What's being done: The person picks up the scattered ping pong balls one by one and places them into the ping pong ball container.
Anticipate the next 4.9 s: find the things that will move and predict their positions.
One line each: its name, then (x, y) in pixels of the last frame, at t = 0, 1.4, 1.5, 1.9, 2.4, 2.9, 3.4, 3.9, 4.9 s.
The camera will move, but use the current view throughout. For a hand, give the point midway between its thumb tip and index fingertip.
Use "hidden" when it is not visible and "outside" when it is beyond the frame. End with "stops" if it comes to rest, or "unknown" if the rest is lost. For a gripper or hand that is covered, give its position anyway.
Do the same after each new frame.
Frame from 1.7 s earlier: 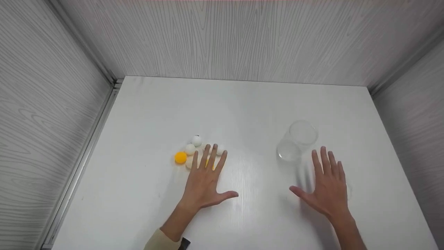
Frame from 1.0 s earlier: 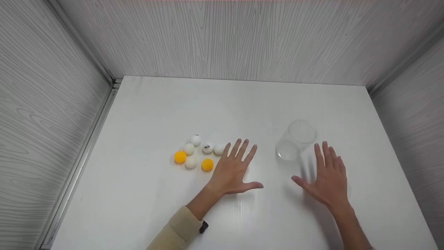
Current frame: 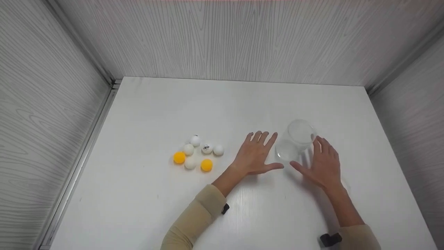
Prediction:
clear plastic cylindrical container: (294, 140) (295, 141) (295, 141) (293, 141) (288, 142) (283, 143) (279, 145) (274, 146) (263, 149)
left hand: (276, 146) (286, 133) (286, 133) (283, 134) (278, 135) (274, 136) (268, 137) (264, 139) (252, 143)
right hand: (299, 147) (294, 143) (293, 143) (291, 143) (286, 144) (282, 145) (277, 146) (273, 148) (262, 150)

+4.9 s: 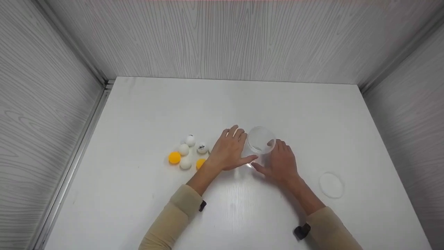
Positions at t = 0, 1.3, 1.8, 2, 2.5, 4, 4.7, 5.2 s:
left hand: (247, 142) (239, 146) (239, 146) (239, 147) (229, 145) (215, 145) stops

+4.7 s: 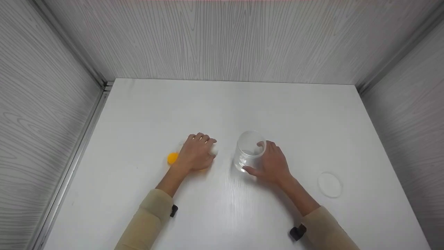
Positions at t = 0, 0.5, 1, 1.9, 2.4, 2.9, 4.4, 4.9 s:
plain white ping pong ball: (214, 150) (215, 150) (216, 149) (223, 145) (224, 139) (224, 133) (250, 140) (251, 141)
left hand: (211, 144) (212, 145) (213, 145) (220, 142) (221, 136) (222, 131) (247, 137) (248, 138)

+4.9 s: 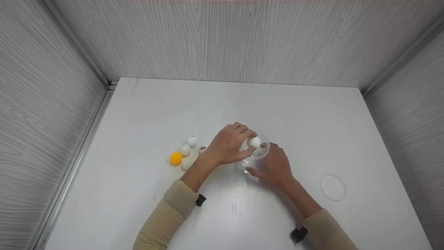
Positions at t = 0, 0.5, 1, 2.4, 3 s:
plain white ping pong ball: (254, 142) (257, 152) stops
left hand: (251, 139) (254, 139) (254, 140) (230, 133) (214, 137)

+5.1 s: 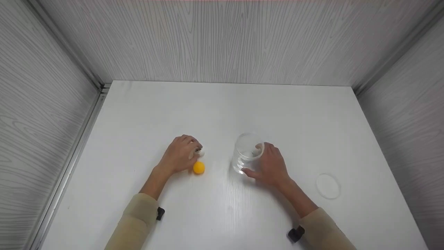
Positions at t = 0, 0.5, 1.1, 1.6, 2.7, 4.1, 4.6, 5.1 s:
white ping pong ball with black logo: (199, 151) (199, 150) (200, 150) (200, 150) (206, 146) (220, 139) (227, 140) (234, 141)
left hand: (197, 148) (196, 146) (197, 147) (198, 147) (204, 144) (217, 137) (223, 139) (231, 140)

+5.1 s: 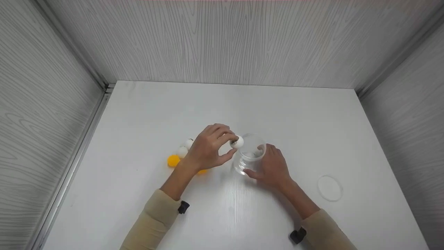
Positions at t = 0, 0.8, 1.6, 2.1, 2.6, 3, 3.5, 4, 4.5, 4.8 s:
white ping pong ball with black logo: (237, 142) (247, 143) (248, 143) (249, 144) (240, 162) stops
left hand: (233, 140) (244, 141) (245, 141) (246, 141) (246, 141) (246, 142) (245, 142) (236, 141) (220, 139) (213, 140)

